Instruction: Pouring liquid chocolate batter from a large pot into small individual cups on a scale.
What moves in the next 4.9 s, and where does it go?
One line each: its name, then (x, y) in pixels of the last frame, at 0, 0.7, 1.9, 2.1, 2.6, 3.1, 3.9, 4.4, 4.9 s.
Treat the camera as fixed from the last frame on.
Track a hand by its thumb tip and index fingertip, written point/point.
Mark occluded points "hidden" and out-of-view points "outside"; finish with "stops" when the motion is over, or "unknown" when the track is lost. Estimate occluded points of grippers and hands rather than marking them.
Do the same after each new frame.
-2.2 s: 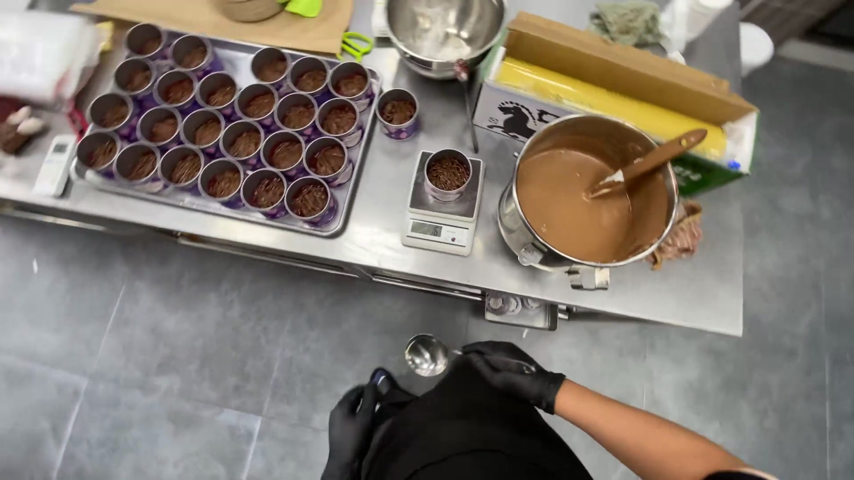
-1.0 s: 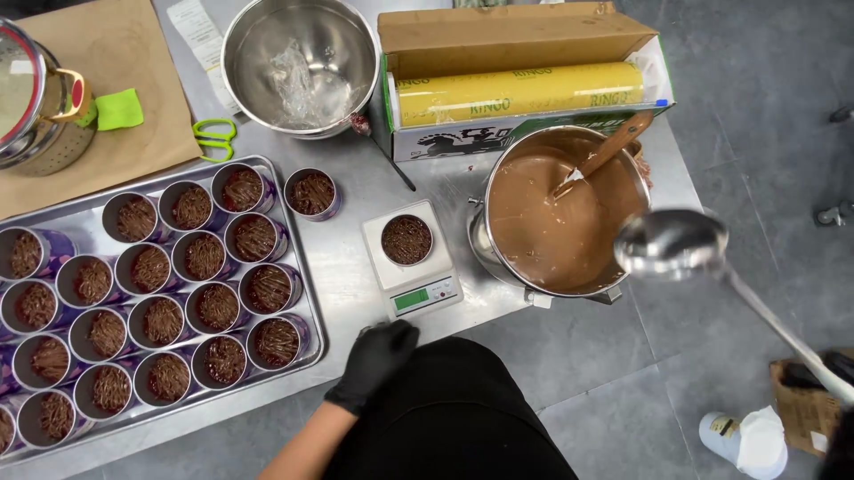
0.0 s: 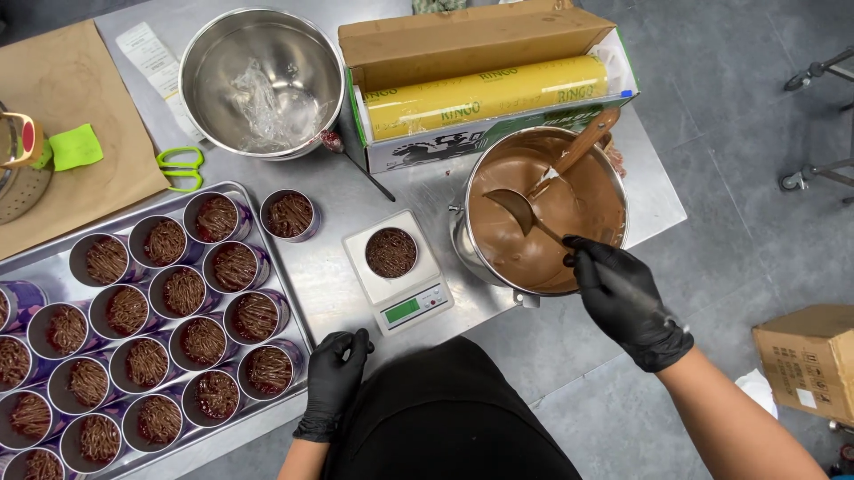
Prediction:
long-handled steel ladle: (552, 235) (618, 211) (641, 196) (623, 207) (608, 217) (608, 230) (617, 217) (630, 212) (628, 207)
left hand: (364, 333)/(367, 347) (359, 339)/(363, 349) (362, 339)/(366, 349) (361, 340)/(365, 349) (355, 342)/(359, 351) (356, 339)/(361, 348) (358, 336)/(362, 345) (361, 334)/(359, 340) (400, 302)/(318, 267)
right hand: (575, 262)/(565, 244) (716, 225)/(682, 215) (759, 221)/(725, 216) (730, 216)/(694, 214) (685, 226)/(648, 228) (667, 264)/(644, 253) (701, 216)/(673, 211) (723, 211)/(687, 206) (734, 208)/(699, 201)

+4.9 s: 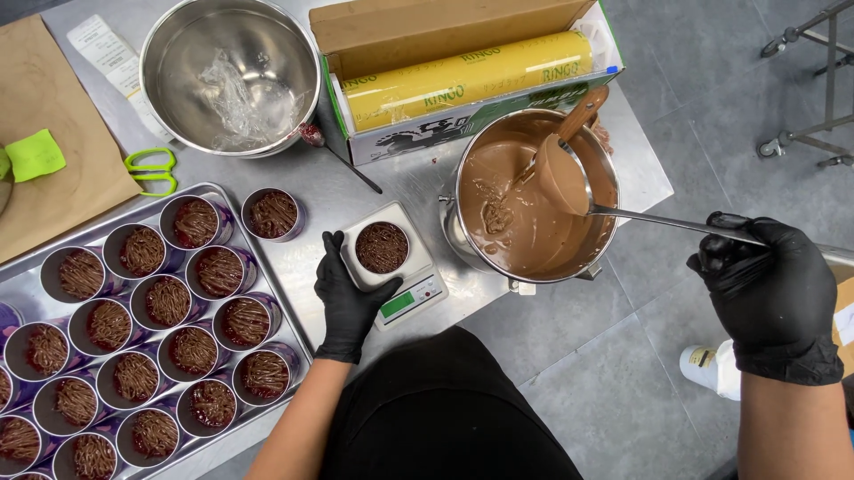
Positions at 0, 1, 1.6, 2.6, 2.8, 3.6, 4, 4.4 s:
long-handled steel ladle: (651, 219) (650, 218) (654, 210) (651, 194) (651, 192) stops
left hand: (401, 282)/(323, 233) (402, 282)/(339, 229) (396, 285)/(331, 234) (389, 293)/(330, 247) stops
right hand: (765, 234)/(728, 222) (755, 231)/(730, 220) (744, 228)/(727, 218) (717, 211)/(725, 202) (708, 208)/(717, 198) (723, 204)/(719, 194) (755, 198)/(736, 200) (754, 199)/(734, 198)

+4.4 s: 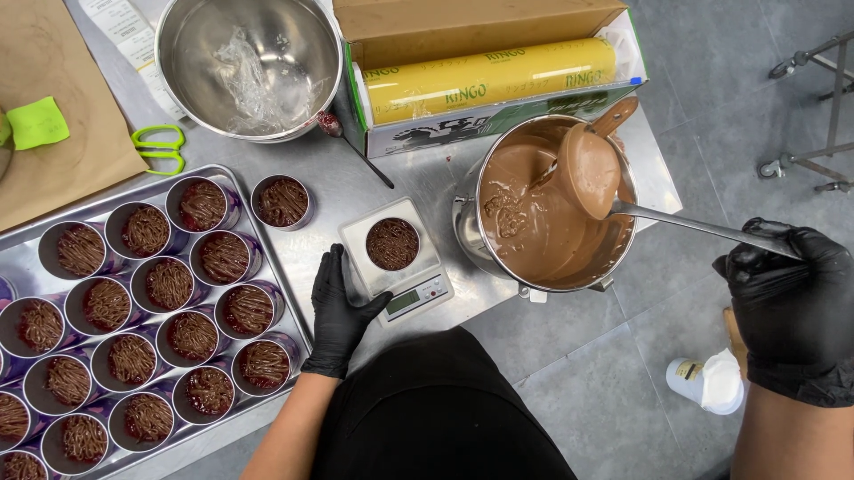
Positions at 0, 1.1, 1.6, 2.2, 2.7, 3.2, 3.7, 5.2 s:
long-handled steel ladle: (675, 220) (671, 222) (655, 227) (651, 233) (657, 224) (666, 217) (659, 209) (646, 211)
small purple dessert cup: (392, 245) (392, 245) (392, 245) (402, 241) (404, 241) (409, 241) (411, 237) (417, 234)
left hand: (390, 296)/(337, 247) (397, 289)/(344, 237) (396, 290)/(344, 238) (421, 266)/(380, 215) (422, 268)/(383, 214) (429, 270)/(389, 210) (429, 269)/(390, 209) (434, 267)/(396, 205)
right hand: (775, 245)/(754, 242) (749, 251)/(740, 247) (754, 247)/(732, 234) (736, 250)/(717, 238) (764, 241)/(730, 232) (775, 243)/(743, 237) (771, 233)/(731, 224) (758, 233)/(722, 229)

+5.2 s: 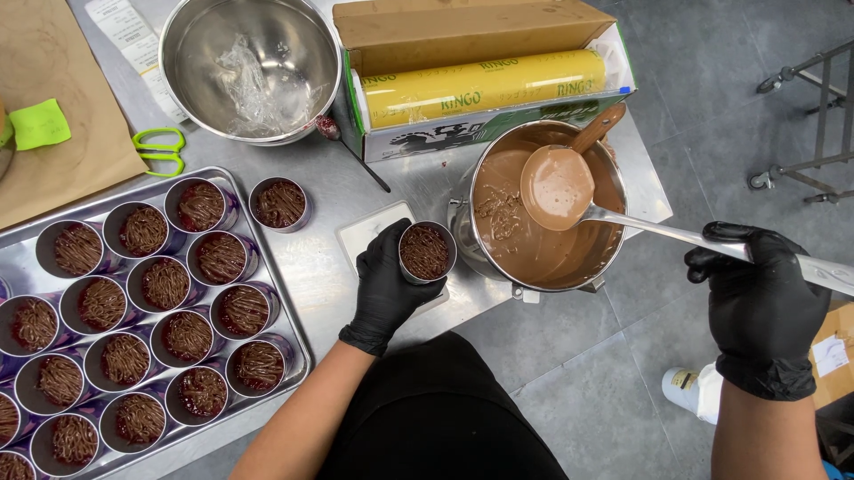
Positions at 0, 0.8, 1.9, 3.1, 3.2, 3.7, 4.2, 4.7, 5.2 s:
long-handled steel ladle: (651, 227) (652, 229) (573, 257) (503, 257) (500, 258) (490, 262) (464, 274) stops
small purple dessert cup: (426, 252) (428, 251) (414, 251) (372, 251) stops
left hand: (443, 285)/(405, 224) (444, 285)/(407, 223) (433, 281)/(397, 224) (350, 360)/(359, 345) stops
right hand: (763, 247)/(727, 243) (768, 251)/(728, 248) (670, 257)/(630, 260) (559, 260)/(530, 254) (558, 259)/(530, 254) (542, 265)/(516, 263) (505, 298)/(490, 282) (491, 312)/(478, 300) (500, 311)/(481, 301)

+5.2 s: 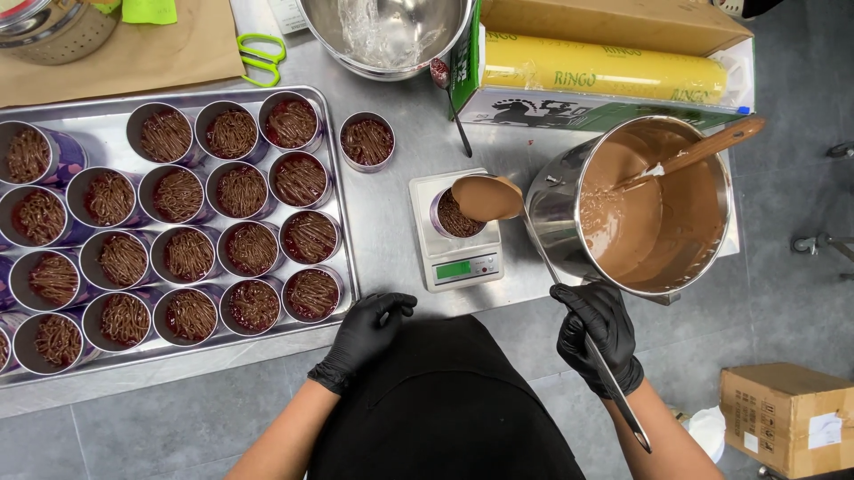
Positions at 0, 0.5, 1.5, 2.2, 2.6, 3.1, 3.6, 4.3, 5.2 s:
long-handled steel ladle: (543, 259) (546, 259) (556, 256) (554, 265) (552, 269) (566, 264) (567, 262) (553, 293) (550, 268)
right hand: (575, 301)/(561, 287) (572, 305)/(561, 291) (589, 307)/(572, 287) (588, 330)/(573, 302) (590, 335)/(573, 308) (597, 331)/(583, 306) (598, 328)/(587, 300) (568, 328)/(566, 311) (577, 323)/(564, 302)

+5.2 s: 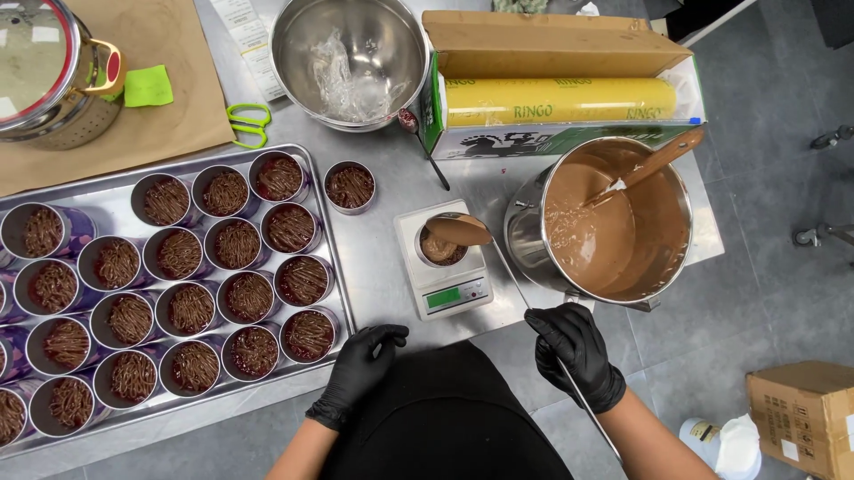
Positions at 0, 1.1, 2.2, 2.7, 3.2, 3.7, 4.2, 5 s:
long-handled steel ladle: (515, 283) (517, 278) (555, 276) stops
right hand: (548, 332)/(531, 313) (545, 316)/(532, 304) (603, 286)/(576, 275) (611, 285)/(586, 273) (608, 284)/(582, 272) (610, 285)/(584, 273) stops

